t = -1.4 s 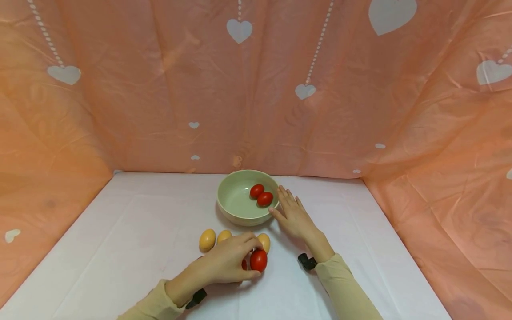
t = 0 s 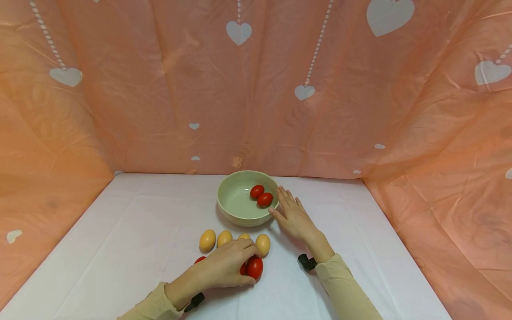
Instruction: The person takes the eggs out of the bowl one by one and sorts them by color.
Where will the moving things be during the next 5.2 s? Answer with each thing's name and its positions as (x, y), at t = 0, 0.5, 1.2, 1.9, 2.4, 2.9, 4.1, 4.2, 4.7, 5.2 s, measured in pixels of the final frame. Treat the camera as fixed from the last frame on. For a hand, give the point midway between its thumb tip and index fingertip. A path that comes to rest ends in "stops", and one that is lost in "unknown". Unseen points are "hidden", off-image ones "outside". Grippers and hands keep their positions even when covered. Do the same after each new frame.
left hand: (254, 271) (254, 271) (250, 248) (251, 204) (252, 192) (255, 190) (251, 192) (250, 192) (250, 192) (252, 196)

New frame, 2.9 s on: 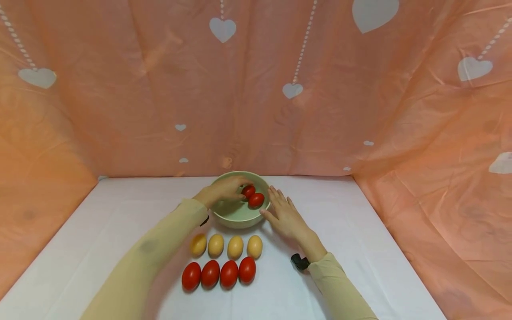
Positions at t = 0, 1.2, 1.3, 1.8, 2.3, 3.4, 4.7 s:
red egg: (248, 192) (243, 191) (242, 191) (242, 192) (244, 196) (259, 237) (264, 267)
left hand: (245, 191) (241, 193) (241, 193) (240, 193) (242, 198) (257, 238) (264, 269)

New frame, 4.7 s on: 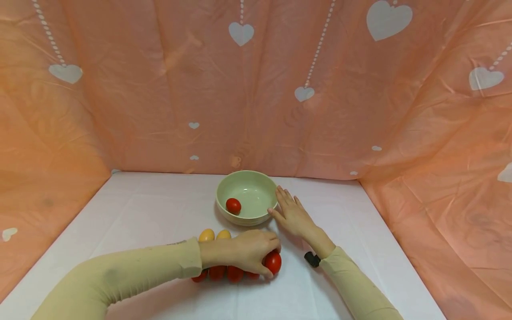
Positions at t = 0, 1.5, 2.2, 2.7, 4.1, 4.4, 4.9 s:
red egg: (234, 206) (234, 206) (234, 206) hidden (239, 204) (239, 204) (242, 197)
left hand: (271, 266) (268, 269) (269, 237) (251, 193) (242, 205) (241, 206) (242, 198)

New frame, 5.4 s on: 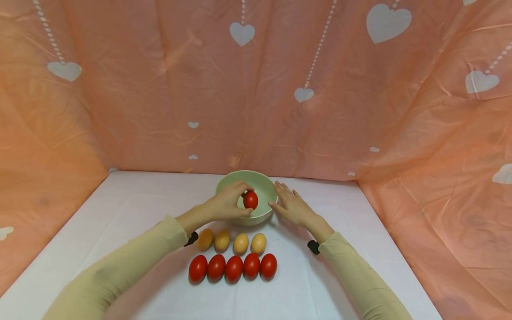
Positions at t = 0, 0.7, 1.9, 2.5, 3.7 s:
red egg: (250, 201) (275, 228) (285, 247) (286, 255) (286, 259)
left hand: (249, 202) (274, 230) (287, 250) (288, 251) (286, 254)

